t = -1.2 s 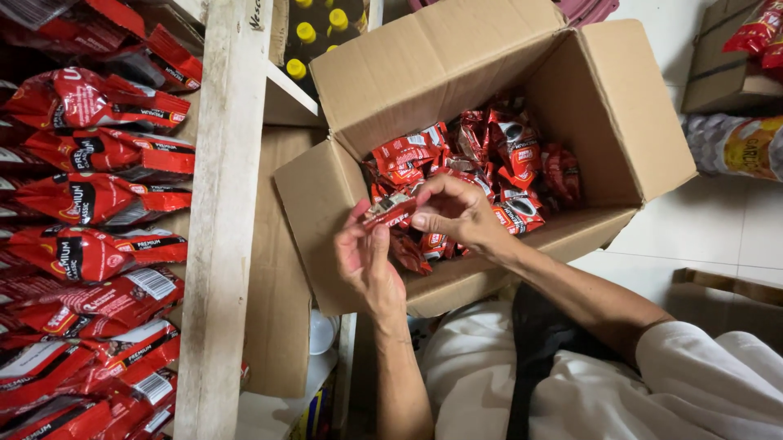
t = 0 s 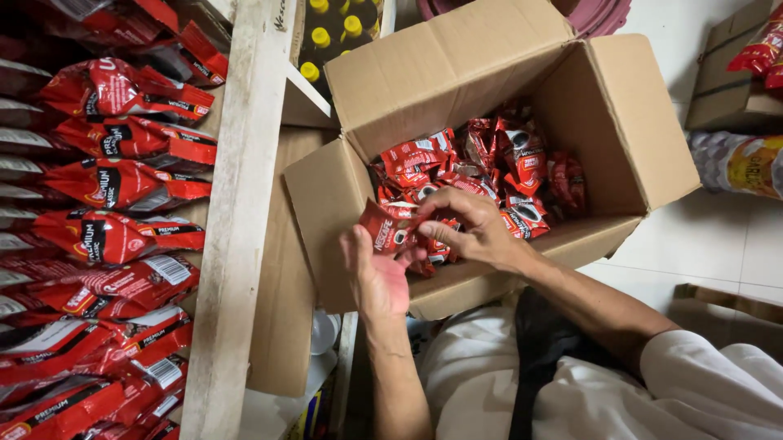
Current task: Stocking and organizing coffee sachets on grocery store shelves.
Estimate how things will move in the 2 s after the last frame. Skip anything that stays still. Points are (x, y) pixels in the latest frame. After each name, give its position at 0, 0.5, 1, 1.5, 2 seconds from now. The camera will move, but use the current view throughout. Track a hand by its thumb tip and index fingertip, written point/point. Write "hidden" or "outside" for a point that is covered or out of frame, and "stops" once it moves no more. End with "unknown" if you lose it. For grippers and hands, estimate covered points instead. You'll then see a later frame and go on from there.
red Nescafe coffee sachet: (389, 227) (398, 228) (389, 229) (380, 236) (353, 244)
left hand: (354, 232)/(365, 220) (397, 228)/(365, 207) (376, 233)/(363, 217) (361, 242)/(344, 214) (335, 256)/(313, 217)
right hand: (423, 231)/(423, 211) (425, 214)/(421, 200) (417, 218)/(412, 206) (408, 219)/(400, 207) (409, 252)/(372, 251)

